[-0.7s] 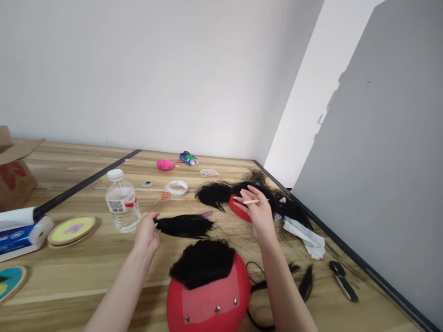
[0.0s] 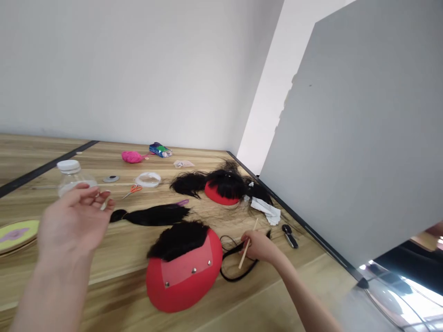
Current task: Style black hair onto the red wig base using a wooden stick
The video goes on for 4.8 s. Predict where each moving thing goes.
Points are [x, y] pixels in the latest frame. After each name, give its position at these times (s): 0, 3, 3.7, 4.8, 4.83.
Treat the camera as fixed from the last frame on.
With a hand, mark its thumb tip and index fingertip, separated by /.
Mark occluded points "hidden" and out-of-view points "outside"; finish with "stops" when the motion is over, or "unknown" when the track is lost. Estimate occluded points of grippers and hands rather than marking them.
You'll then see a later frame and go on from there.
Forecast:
thin wooden stick: [248, 243] [238, 275] [253, 291] [246, 233] [245, 234]
left hand: [100, 195]/[87, 188] [82, 193]/[69, 188] [222, 302]/[237, 276] [229, 307]/[236, 280] [229, 307]/[235, 279]
right hand: [246, 252]/[242, 244] [243, 282]/[236, 279] [250, 292]/[243, 292] [238, 242]/[241, 236] [237, 241]/[240, 235]

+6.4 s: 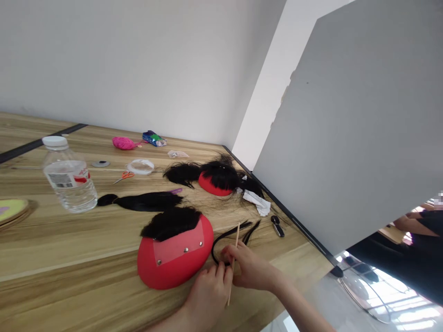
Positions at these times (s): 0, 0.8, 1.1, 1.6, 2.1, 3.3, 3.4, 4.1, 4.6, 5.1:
thin wooden stick: [234, 264] [250, 270] [241, 270] [240, 219] [192, 191] [170, 187] [174, 186] [191, 187] stops
thin strand of black hair: [217, 261] [233, 269] [230, 267] [217, 217] [166, 188] [156, 184] [159, 181] [149, 186] [130, 229] [141, 228]
left hand: [223, 283]/[229, 268] [216, 276]/[225, 267] [221, 272]/[228, 272] [220, 226]/[220, 222] [168, 199]/[174, 194] [154, 183]/[155, 199] [151, 181]/[155, 196] [117, 166]/[115, 187] [183, 209]/[180, 230] [195, 224]/[197, 237]
right hand: [236, 275]/[230, 265] [249, 278]/[244, 271] [243, 279]/[233, 272] [227, 218]/[224, 219] [176, 190]/[176, 189] [157, 195]/[148, 175] [159, 193]/[154, 173] [183, 187]/[179, 188] [185, 198]/[179, 196] [185, 199]/[181, 197]

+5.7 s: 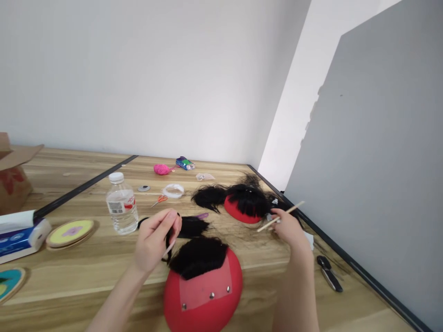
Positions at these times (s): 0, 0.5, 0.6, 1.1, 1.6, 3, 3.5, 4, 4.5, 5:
thin wooden stick: [281, 216] [199, 238] [202, 242] [246, 219] [244, 210] [226, 217] [215, 225] [236, 214] [245, 212] [216, 224]
thin strand of black hair: [168, 242] [172, 229] [170, 233] [187, 217] [202, 210] [180, 212] [197, 226] [196, 212] [217, 211] [197, 221]
left hand: [176, 212]/[174, 234] [177, 209]/[173, 232] [176, 209]/[173, 230] [182, 211]/[180, 232] [183, 216]/[177, 237] [157, 208]/[156, 213] [192, 224]/[194, 225] [172, 217]/[175, 219] [160, 225]/[162, 223] [196, 227]/[196, 225]
right hand: [274, 223]/[267, 211] [178, 255]/[178, 223] [183, 243]/[179, 242] [225, 214]/[223, 203] [231, 206]/[226, 205] [214, 213]/[206, 212] [205, 222]/[193, 219] [224, 214]/[216, 213] [234, 208]/[226, 207] [212, 225]/[196, 222]

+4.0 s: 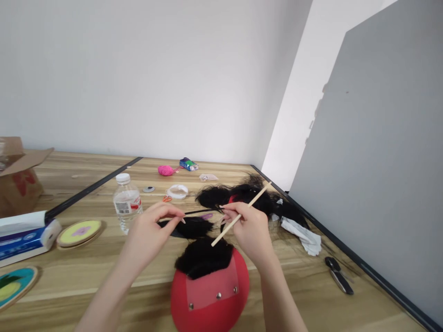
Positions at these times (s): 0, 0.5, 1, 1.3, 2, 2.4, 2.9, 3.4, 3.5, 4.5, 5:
thin wooden stick: [242, 213] [251, 211] [222, 223] [221, 225] [212, 240] [262, 210] [270, 205] [215, 237] [208, 237] [225, 231] [201, 246]
thin strand of black hair: [202, 211] [223, 210] [203, 220] [201, 226] [190, 223] [197, 218] [136, 223] [186, 234] [195, 228] [165, 217] [117, 223]
left hand: [179, 216]/[182, 219] [166, 225]/[168, 223] [203, 226]/[202, 225] [200, 222]/[205, 226] [183, 210]/[181, 229] [155, 201]/[147, 214] [125, 195]/[126, 204] [189, 215]/[188, 230] [195, 218]/[196, 232] [142, 202]/[141, 216] unknown
right hand: [230, 213]/[221, 212] [239, 207]/[232, 207] [219, 224]/[202, 221] [211, 221]/[199, 219] [193, 238]/[191, 239] [256, 218]/[253, 200] [250, 217]/[264, 188] [191, 249]/[193, 211] [188, 244]/[191, 206] [204, 229]/[205, 235] [182, 242]/[183, 248]

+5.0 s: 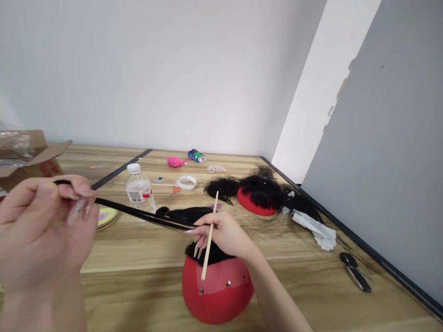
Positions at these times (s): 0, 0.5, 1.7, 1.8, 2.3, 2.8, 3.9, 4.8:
thin wooden stick: [210, 234] [213, 230] [220, 220] [221, 221] [217, 223] [180, 232] [177, 224] [179, 219]
thin strand of black hair: [128, 209] [114, 207] [121, 193] [132, 191] [135, 193] [145, 210] [153, 237] [155, 236]
right hand: [192, 230]/[192, 235] [196, 226]/[194, 227] [207, 217]/[200, 213] [207, 217]/[200, 213] [194, 210]/[190, 207] [155, 225]/[154, 204] [166, 216]/[159, 209] [170, 221]/[163, 215]

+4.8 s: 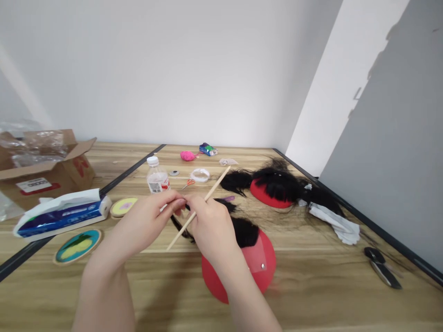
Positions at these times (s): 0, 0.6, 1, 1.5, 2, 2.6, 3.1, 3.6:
thin wooden stick: [199, 207] [210, 219] [218, 219] [217, 213] [197, 224] [207, 217] [208, 221] [201, 234]
thin strand of black hair: [178, 221] [183, 218] [185, 204] [199, 218] [183, 210] [173, 213] [181, 214] [165, 210]
left hand: [185, 202]/[185, 210] [185, 186]/[185, 199] [186, 186]/[190, 196] [205, 194]/[211, 202] [179, 185]/[184, 191] [171, 187]/[175, 197] [179, 189]/[184, 198] [138, 181]/[144, 187]
right hand: [190, 209]/[184, 203] [179, 206]/[174, 199] [190, 214]/[179, 190] [192, 209]/[191, 203] [176, 219]/[176, 226] [180, 218]/[173, 204] [177, 211]/[175, 212] [197, 240]/[187, 235]

